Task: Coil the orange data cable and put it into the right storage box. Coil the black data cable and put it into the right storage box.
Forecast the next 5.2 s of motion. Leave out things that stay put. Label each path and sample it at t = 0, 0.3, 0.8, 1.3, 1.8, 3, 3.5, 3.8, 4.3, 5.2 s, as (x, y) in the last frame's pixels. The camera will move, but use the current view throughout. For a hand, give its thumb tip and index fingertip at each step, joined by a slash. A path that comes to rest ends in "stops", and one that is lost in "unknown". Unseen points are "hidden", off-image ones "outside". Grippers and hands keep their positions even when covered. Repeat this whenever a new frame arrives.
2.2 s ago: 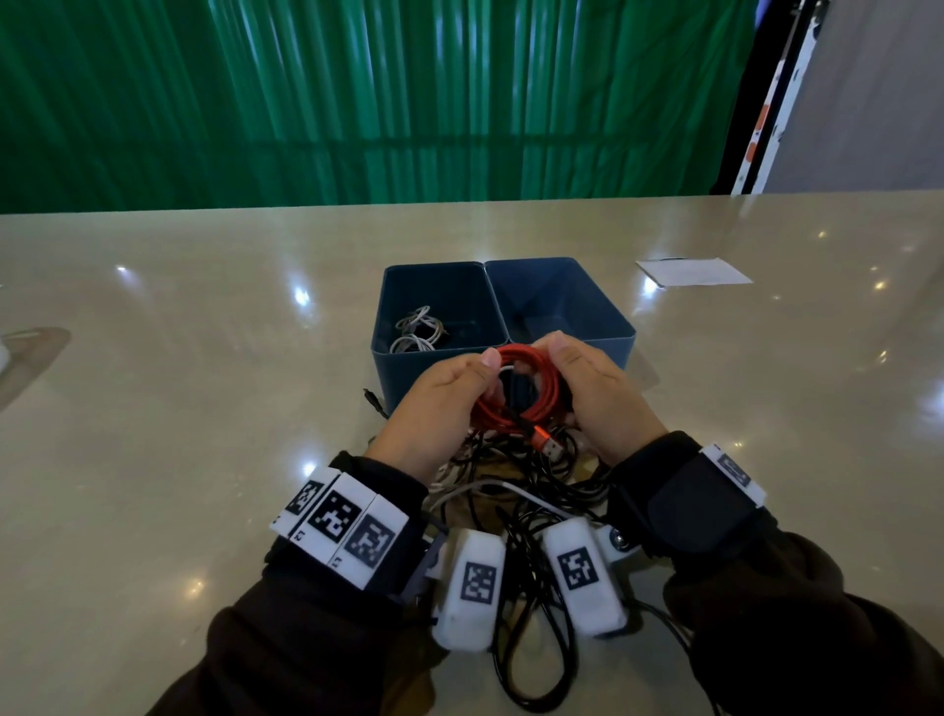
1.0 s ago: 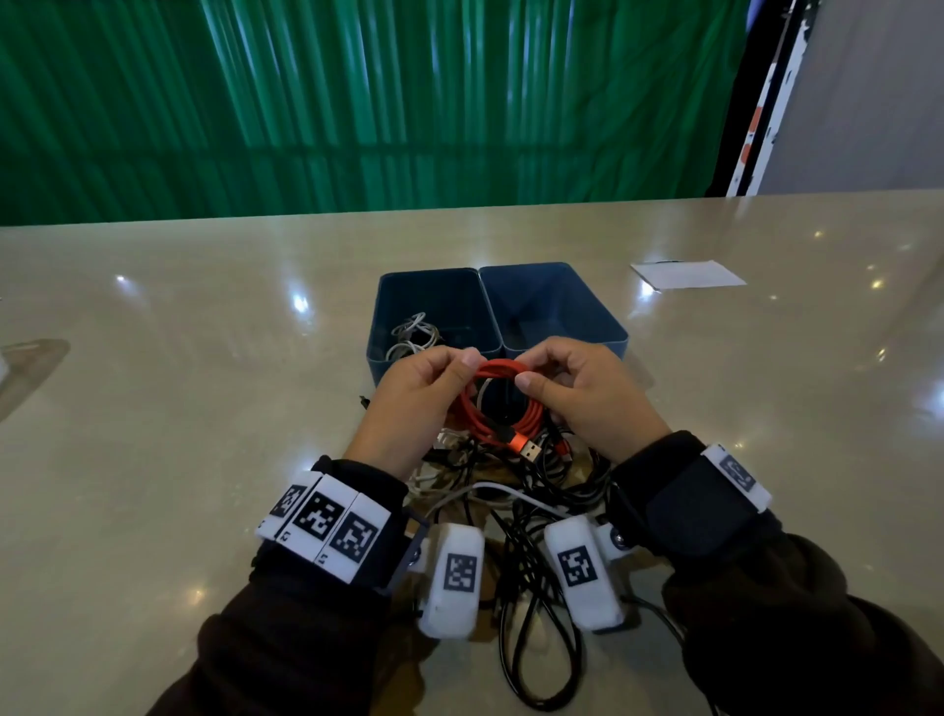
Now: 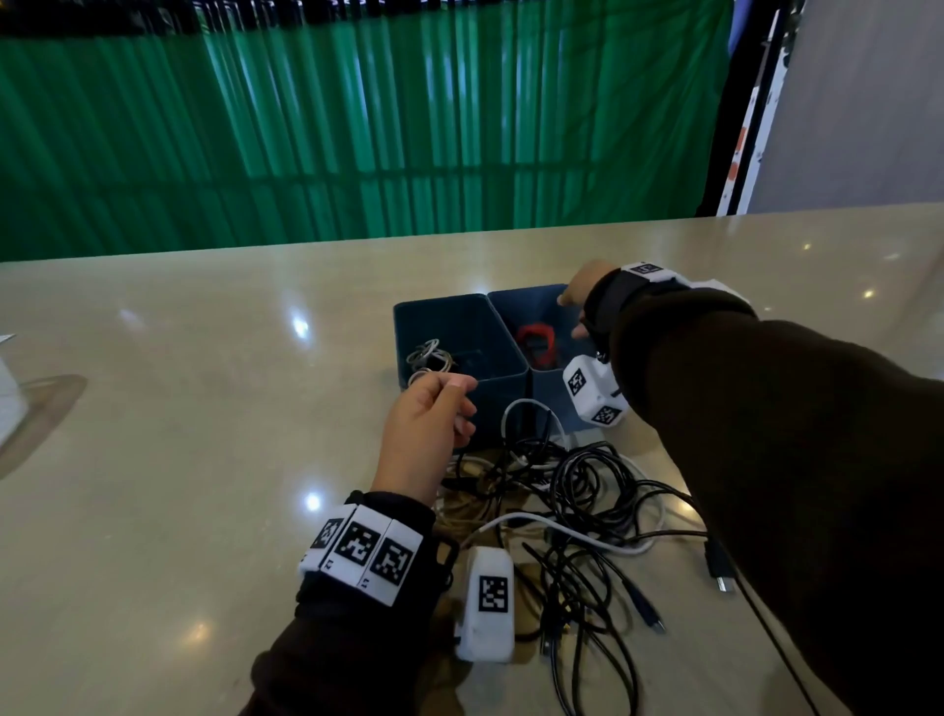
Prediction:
black data cable: (597, 495) (597, 495) (597, 495) (587, 447) (543, 384) (542, 406) (512, 415) (519, 396) (525, 391) (496, 377)
left hand: (455, 380)/(478, 384) (468, 384)/(491, 389) (488, 398)/(512, 410) (531, 429)/(538, 409) (485, 366)/(492, 373) (458, 362)/(488, 382) (410, 346)/(416, 360) (405, 345)/(411, 362) (385, 335)/(394, 337) (442, 357)/(446, 369)
right hand: (560, 297)/(563, 290) (590, 294)/(582, 306) (639, 444)/(639, 446) (575, 393)/(567, 387) (560, 337)/(561, 333) (579, 336)/(582, 378) (578, 367)/(574, 401) (593, 334)/(553, 318) (594, 333)/(586, 362) (572, 346)/(558, 336)

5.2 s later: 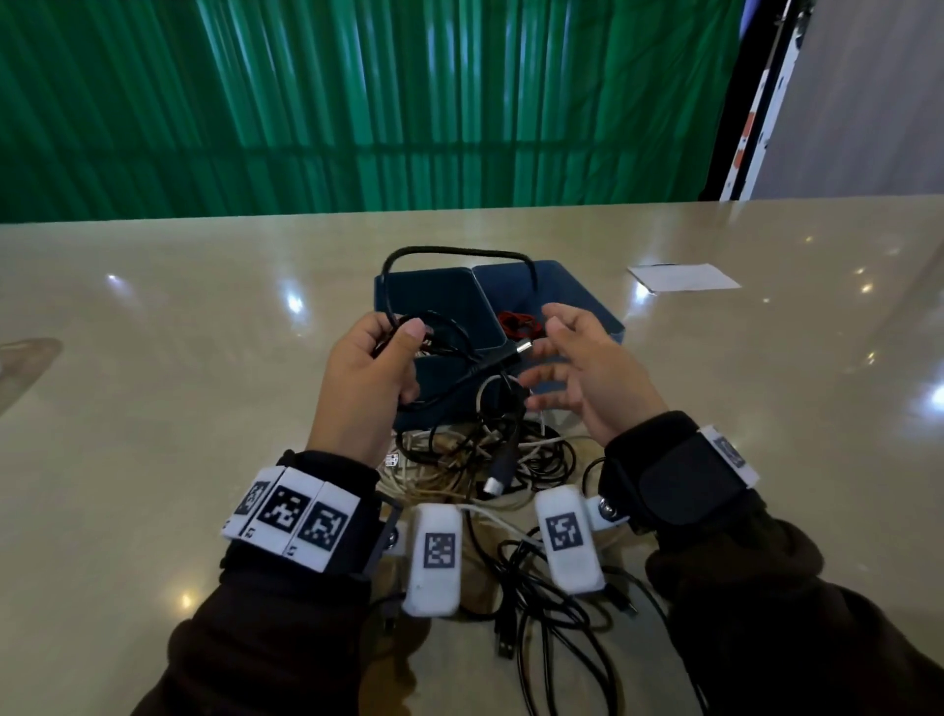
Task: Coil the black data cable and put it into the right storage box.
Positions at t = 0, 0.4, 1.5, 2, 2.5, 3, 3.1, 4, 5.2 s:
black data cable: (460, 343) (475, 334) (491, 349) (524, 326) (520, 349) (517, 335) (511, 337) (466, 358) (495, 322)
left hand: (413, 324)/(417, 337) (442, 345)/(457, 338) (439, 326)/(445, 353) (436, 323)/(446, 367) (435, 318)/(439, 353) (403, 315)/(420, 335) (402, 314)/(419, 334) (339, 297)/(369, 312) (375, 307)/(412, 265)
right hand: (549, 319)/(536, 309) (510, 348)/(496, 346) (532, 330)/(522, 360) (576, 311)/(557, 323) (583, 307)/(586, 324) (582, 304)/(555, 273) (587, 294)/(541, 279) (531, 369)/(525, 371) (602, 304)/(599, 261)

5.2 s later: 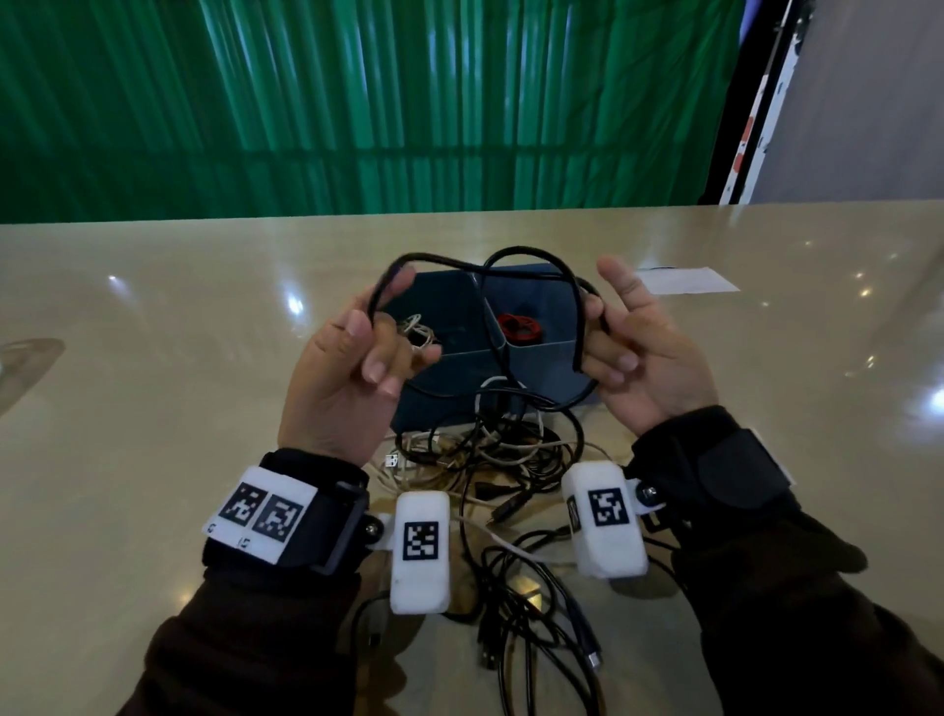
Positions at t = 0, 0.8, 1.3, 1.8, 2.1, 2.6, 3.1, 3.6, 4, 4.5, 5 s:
black data cable: (494, 325) (491, 353) (529, 361) (517, 364) (523, 365) (514, 368) (483, 391) (517, 359) (536, 375) (502, 385) (501, 368)
left hand: (375, 309)/(412, 268) (414, 327)/(409, 269) (415, 360)/(454, 337) (457, 340)/(465, 338) (543, 443)/(516, 434) (461, 357)/(456, 385) (325, 300)/(357, 310) (449, 362)/(485, 390) (455, 353)/(469, 309) (425, 326)/(436, 356) (372, 301)/(373, 354)
right hand: (600, 307)/(598, 265) (574, 338)/(555, 315) (636, 327)/(610, 315) (582, 334)/(574, 310) (568, 339)/(565, 313) (580, 338)/(563, 321) (572, 324)/(573, 356) (629, 288)/(618, 322) (592, 302)/(580, 338) (572, 310)/(568, 350) (620, 301)/(617, 345)

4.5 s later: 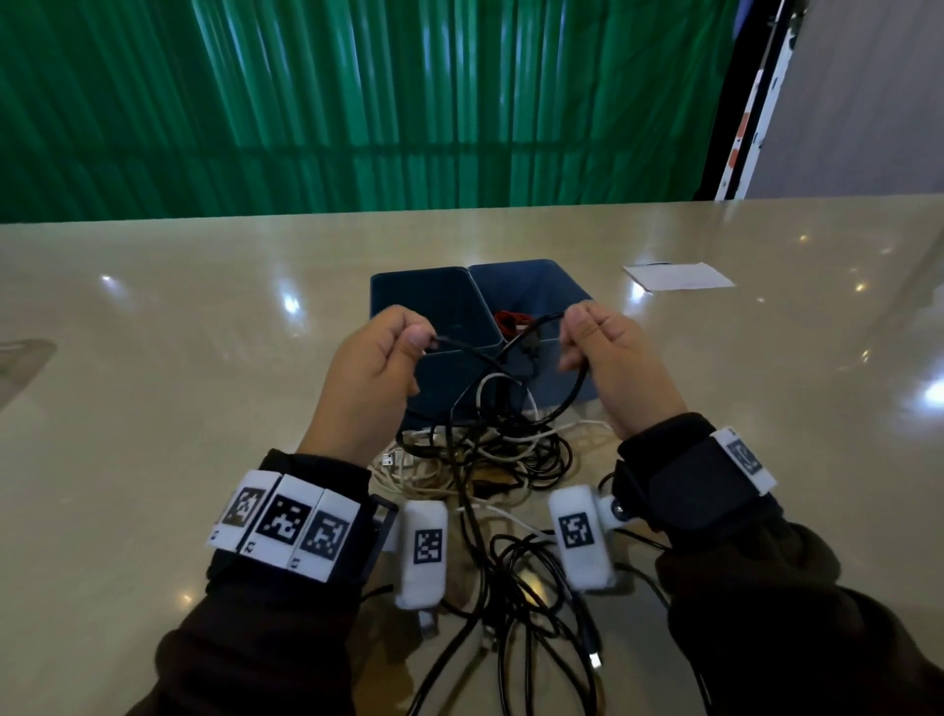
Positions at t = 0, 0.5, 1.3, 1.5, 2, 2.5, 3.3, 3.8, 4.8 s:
black data cable: (499, 381) (498, 364) (517, 409) (495, 407) (471, 405) (472, 405) (515, 396) (518, 391) (573, 404)
left hand: (421, 322)/(432, 352) (366, 296)/(369, 350) (493, 355)/(491, 410) (429, 307)/(446, 355) (465, 351)/(488, 364) (421, 315)/(445, 347) (475, 356)/(507, 377) (523, 419)/(549, 442) (547, 443)/(570, 453)
right hand: (569, 305)/(565, 345) (616, 296)/(614, 340) (533, 337)/(563, 368) (541, 355)/(559, 372) (552, 337)/(557, 262) (532, 337)/(558, 378) (570, 307)/(515, 298) (624, 285)/(629, 292) (635, 293)/(610, 273)

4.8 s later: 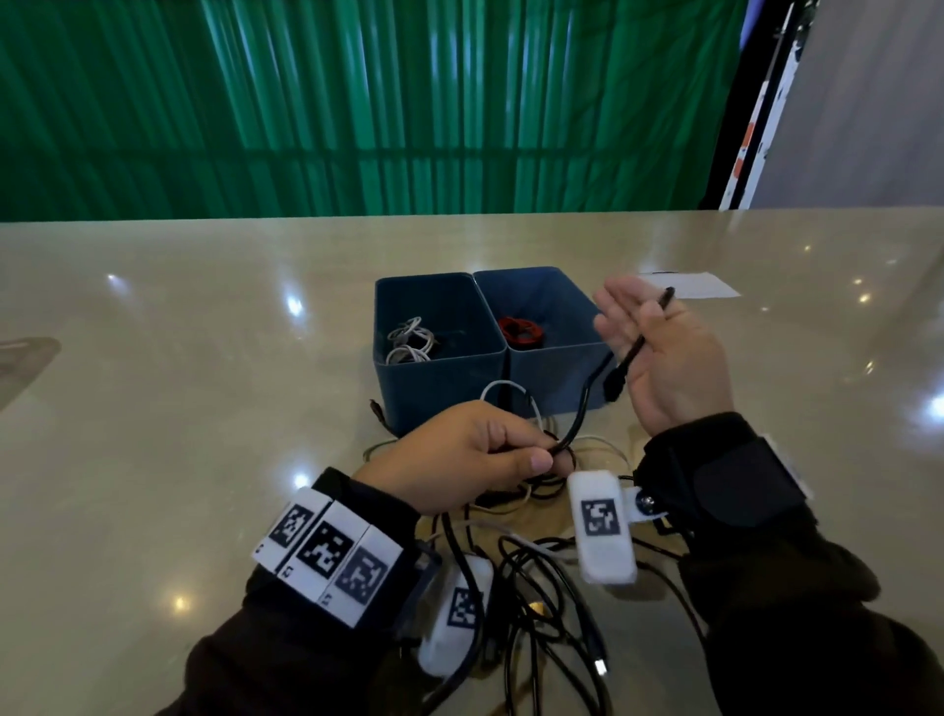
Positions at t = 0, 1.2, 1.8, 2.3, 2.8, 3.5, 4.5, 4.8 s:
black data cable: (578, 413) (485, 410) (533, 377) (566, 367) (517, 338) (495, 386) (596, 358) (559, 381)
left hand: (552, 453)/(576, 463) (474, 378)/(476, 384) (521, 413)/(547, 398) (537, 444)/(553, 438) (457, 350)/(488, 369) (466, 354)/(482, 376) (518, 413)/(539, 432) (533, 418)/(551, 439)
right hand: (642, 303)/(617, 282) (490, 420)/(486, 472) (577, 304)/(512, 284) (613, 302)/(583, 278) (564, 321)/(538, 349) (490, 395)/(485, 449) (608, 309)/(592, 303) (544, 356)/(524, 362)

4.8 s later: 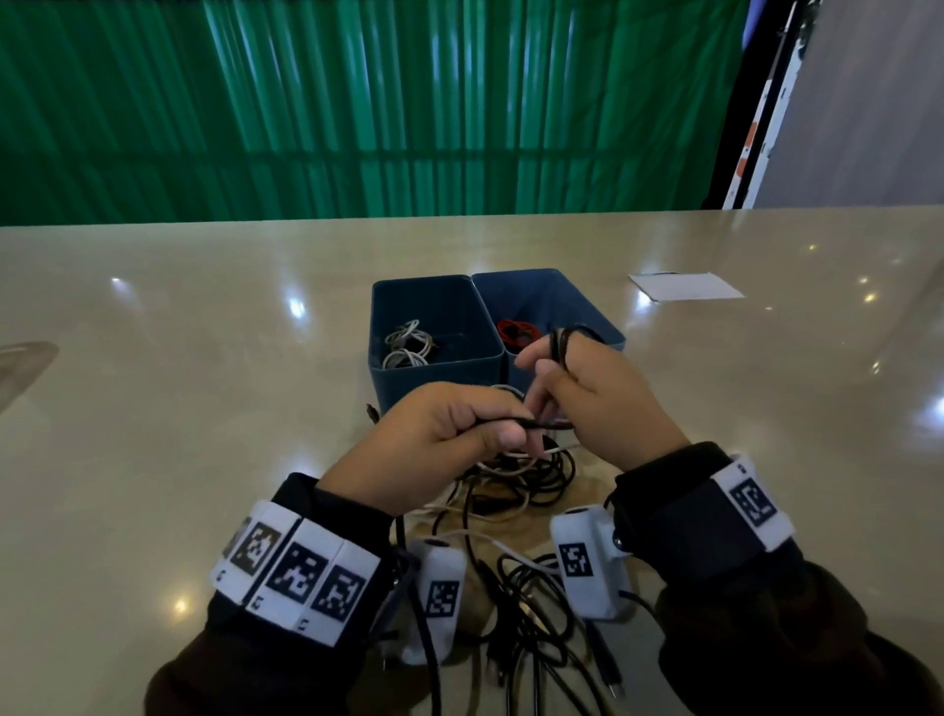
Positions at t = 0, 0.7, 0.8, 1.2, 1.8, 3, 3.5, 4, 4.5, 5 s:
black data cable: (556, 387) (524, 443) (523, 431) (537, 399) (526, 403) (580, 380) (539, 431) (507, 435) (514, 426) (521, 402)
left hand: (528, 425)/(547, 447) (470, 357)/(475, 389) (473, 365)/(492, 388) (520, 449)/(529, 461) (495, 410)/(502, 437) (523, 454)/(556, 467) (508, 393)/(506, 402) (497, 380)/(470, 427) (478, 370)/(496, 389) (485, 423)/(508, 417)
right hand: (542, 360)/(521, 367) (501, 371)/(495, 426) (505, 367)/(449, 379) (532, 340)/(515, 303) (517, 390)/(501, 401) (554, 342)/(548, 362) (503, 378)/(511, 463) (490, 417)/(505, 440) (548, 337)/(526, 418) (550, 327)/(534, 388)

